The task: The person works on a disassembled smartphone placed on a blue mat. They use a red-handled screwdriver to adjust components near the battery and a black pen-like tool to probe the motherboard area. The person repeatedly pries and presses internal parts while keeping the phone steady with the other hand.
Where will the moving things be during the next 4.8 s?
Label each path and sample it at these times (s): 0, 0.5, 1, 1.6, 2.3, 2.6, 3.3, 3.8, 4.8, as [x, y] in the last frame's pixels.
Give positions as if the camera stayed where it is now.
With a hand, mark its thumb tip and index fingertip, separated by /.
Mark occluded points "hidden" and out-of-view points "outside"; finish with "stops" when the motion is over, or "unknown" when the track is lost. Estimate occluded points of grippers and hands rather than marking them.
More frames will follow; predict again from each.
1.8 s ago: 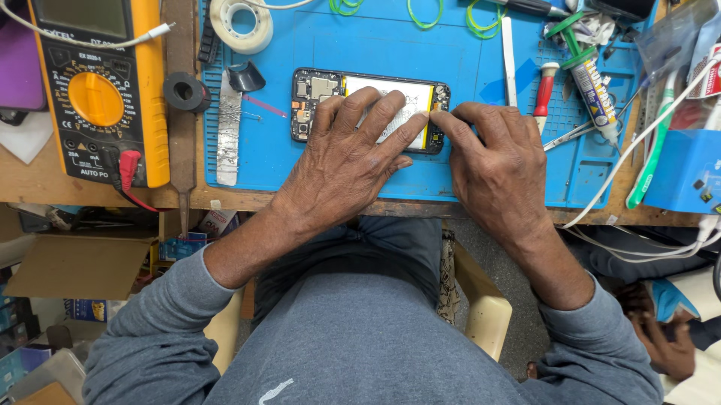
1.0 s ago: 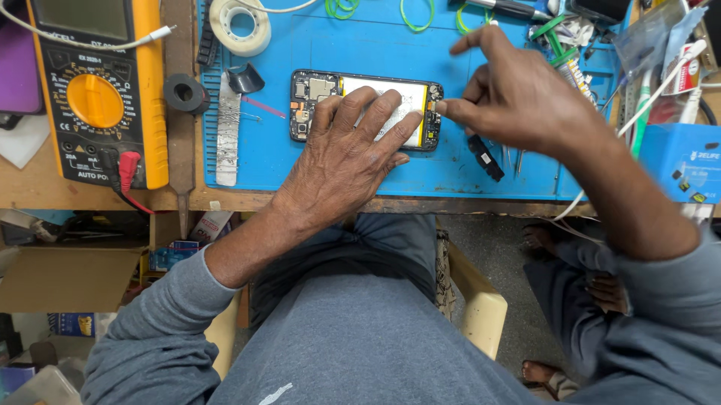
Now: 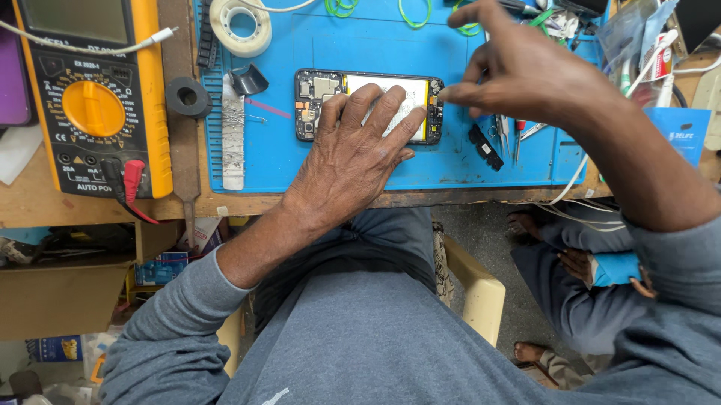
opened smartphone with white battery: [370, 107] [370, 107] [370, 107] [370, 107] [375, 87] [377, 90] stops
black plastic speaker cover: [486, 147] [480, 134] [476, 145] [458, 128] [456, 85] [453, 88] [444, 97] stops
left hand: [409, 157]/[419, 108] [430, 166]/[437, 135] [502, 209]/[513, 192] [466, 178]/[475, 163] [430, 167]/[439, 140] [426, 165]/[435, 138] [432, 165]/[433, 145] [429, 166]/[452, 145] [426, 169]/[451, 146]
right hand: [452, 98]/[462, 29] [501, 154]/[500, 114] [516, 165]/[509, 145] [519, 181]/[524, 170] [478, 129]/[489, 90] [472, 123]/[481, 87] [462, 128]/[472, 90] [467, 127]/[471, 92] [466, 134]/[471, 95]

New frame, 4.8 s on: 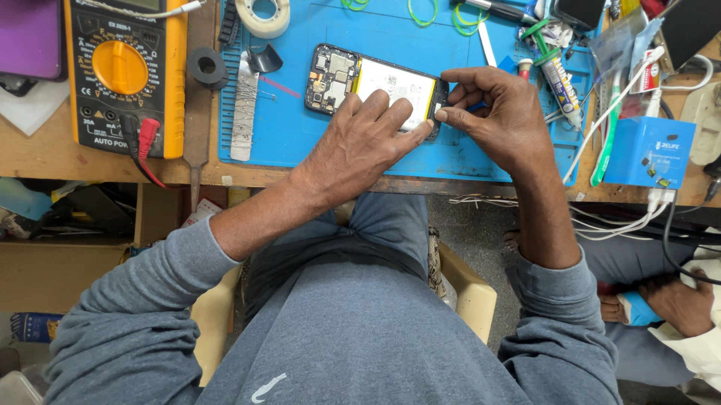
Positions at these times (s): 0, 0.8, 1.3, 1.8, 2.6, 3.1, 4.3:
opened smartphone with white battery: [376, 92] [375, 96] [374, 95] [370, 95] [361, 96] [364, 98] [383, 95]
left hand: [400, 142]/[423, 122] [397, 139]/[413, 119] [395, 143]/[408, 131] [394, 142]/[406, 133] [388, 139]/[394, 134] [390, 141]/[407, 129] [408, 140]/[424, 79]
right hand: [439, 115]/[445, 78] [437, 128]/[443, 80] [435, 110]/[449, 81] [434, 108]/[447, 80] [428, 104]/[438, 84] [433, 122]/[439, 89] [431, 149]/[443, 123]

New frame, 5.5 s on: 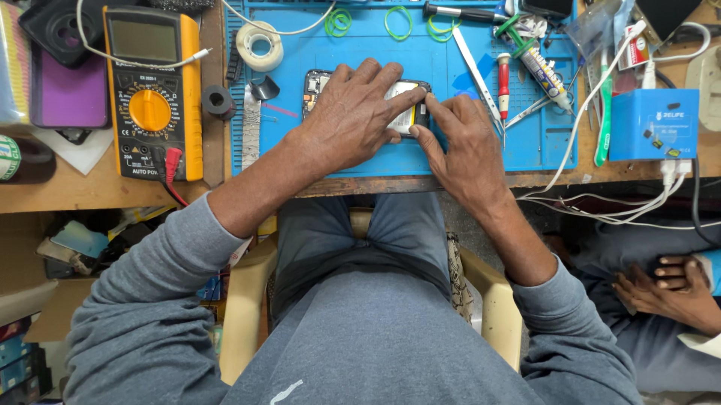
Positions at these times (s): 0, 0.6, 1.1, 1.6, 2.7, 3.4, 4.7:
red-handled screwdriver: [504, 87] [504, 87] [504, 87] [504, 87] [504, 87] [620, 18] outside
left hand: [398, 140]/[423, 87] [398, 138]/[422, 85] [394, 140]/[406, 79] [394, 139]/[405, 75] [409, 171]/[424, 127] [396, 185]/[410, 139] [343, 165]/[331, 134]
right hand: [414, 131]/[427, 95] [415, 124]/[426, 96] [417, 109]/[424, 88] [426, 131]/[419, 98] [525, 106]/[529, 87] [589, 35]/outside outside

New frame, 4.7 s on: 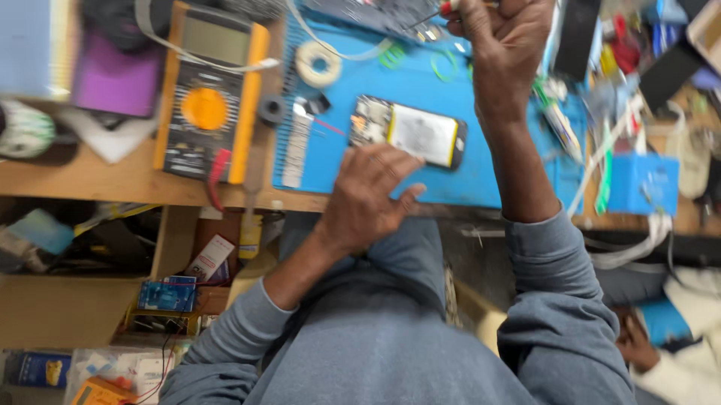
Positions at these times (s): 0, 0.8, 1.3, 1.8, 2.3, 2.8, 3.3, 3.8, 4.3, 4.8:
red-handled screwdriver: [448, 8] [536, 136] [536, 134] [536, 135] [541, 136] [538, 139] [514, 117] [518, 127] [517, 122] [501, 127]
left hand: [419, 190]/[418, 161] [453, 187]/[458, 153] [454, 186]/[458, 145] [462, 186]/[466, 145] [468, 191]/[467, 146] [461, 185]/[460, 138] [454, 185]/[452, 139] stops
right hand: outside [517, 135]/[578, 118] [515, 134]/[574, 116] [514, 137]/[574, 119] [522, 137]/[582, 118] [514, 138]/[577, 121] [496, 127]/[534, 96] [497, 127]/[517, 97] [498, 123]/[519, 93] [501, 124]/[511, 96]

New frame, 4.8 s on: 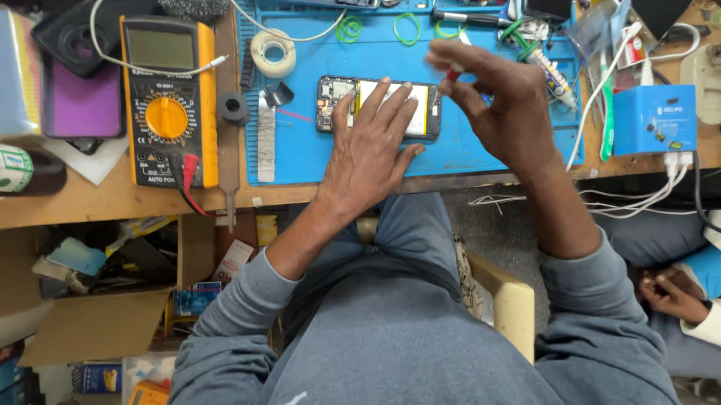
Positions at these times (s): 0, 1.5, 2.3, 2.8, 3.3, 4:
opened smartphone with white battery: [379, 108] [397, 113] stops
red-handled screwdriver: [453, 77] [506, 62] outside outside outside [366, 37]
small gold flex cable with sensor: hidden hidden outside hidden hidden [330, 63]
left hand: [420, 149]/[413, 97] [338, 146]/[320, 74] [298, 133]/[269, 87] [272, 133]/[247, 94] [275, 136]/[247, 99] [292, 94]/[315, 99]
right hand: [453, 72]/[450, 39] [490, 77]/[504, 34] outside outside outside [325, 58]/[329, 52]

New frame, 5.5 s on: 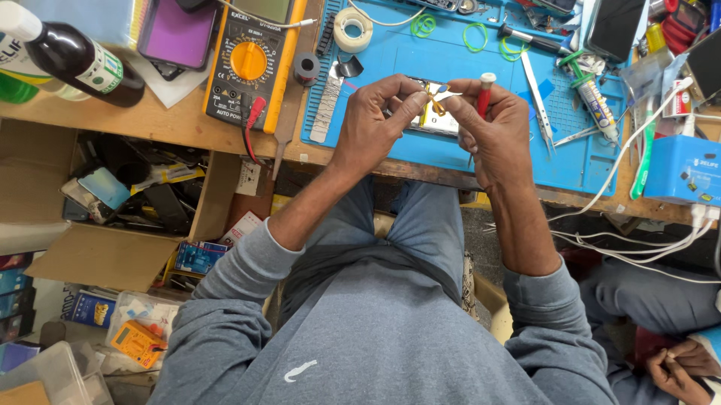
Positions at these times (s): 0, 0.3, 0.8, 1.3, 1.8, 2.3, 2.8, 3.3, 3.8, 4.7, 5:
red-handled screwdriver: [483, 101] [474, 94] [446, 87] [441, 88] [440, 86] [457, 84] [436, 81] [417, 87] [420, 83] [473, 95] [455, 107]
small gold flex cable with sensor: [437, 100] [434, 94] [422, 106] [417, 109] [417, 107] [420, 99] [404, 143] [405, 143] [406, 142] [396, 104] [407, 99]
left hand: [426, 98]/[426, 103] [409, 104]/[410, 102] [384, 149]/[394, 116] [392, 153]/[402, 118] [397, 153]/[405, 115] [401, 132]/[398, 104] [399, 141]/[395, 136] [401, 142]/[393, 137] [401, 142]/[393, 136] [399, 113]/[392, 114] [405, 106]/[400, 102]
right hand: [447, 103]/[450, 88] [435, 110]/[444, 81] [434, 112]/[425, 77] [430, 116]/[423, 77] [429, 112]/[424, 72] [433, 115]/[425, 72] [442, 87]/[417, 71] [432, 89]/[399, 77] [433, 82]/[397, 73] [440, 99]/[441, 92] [424, 106]/[429, 107]

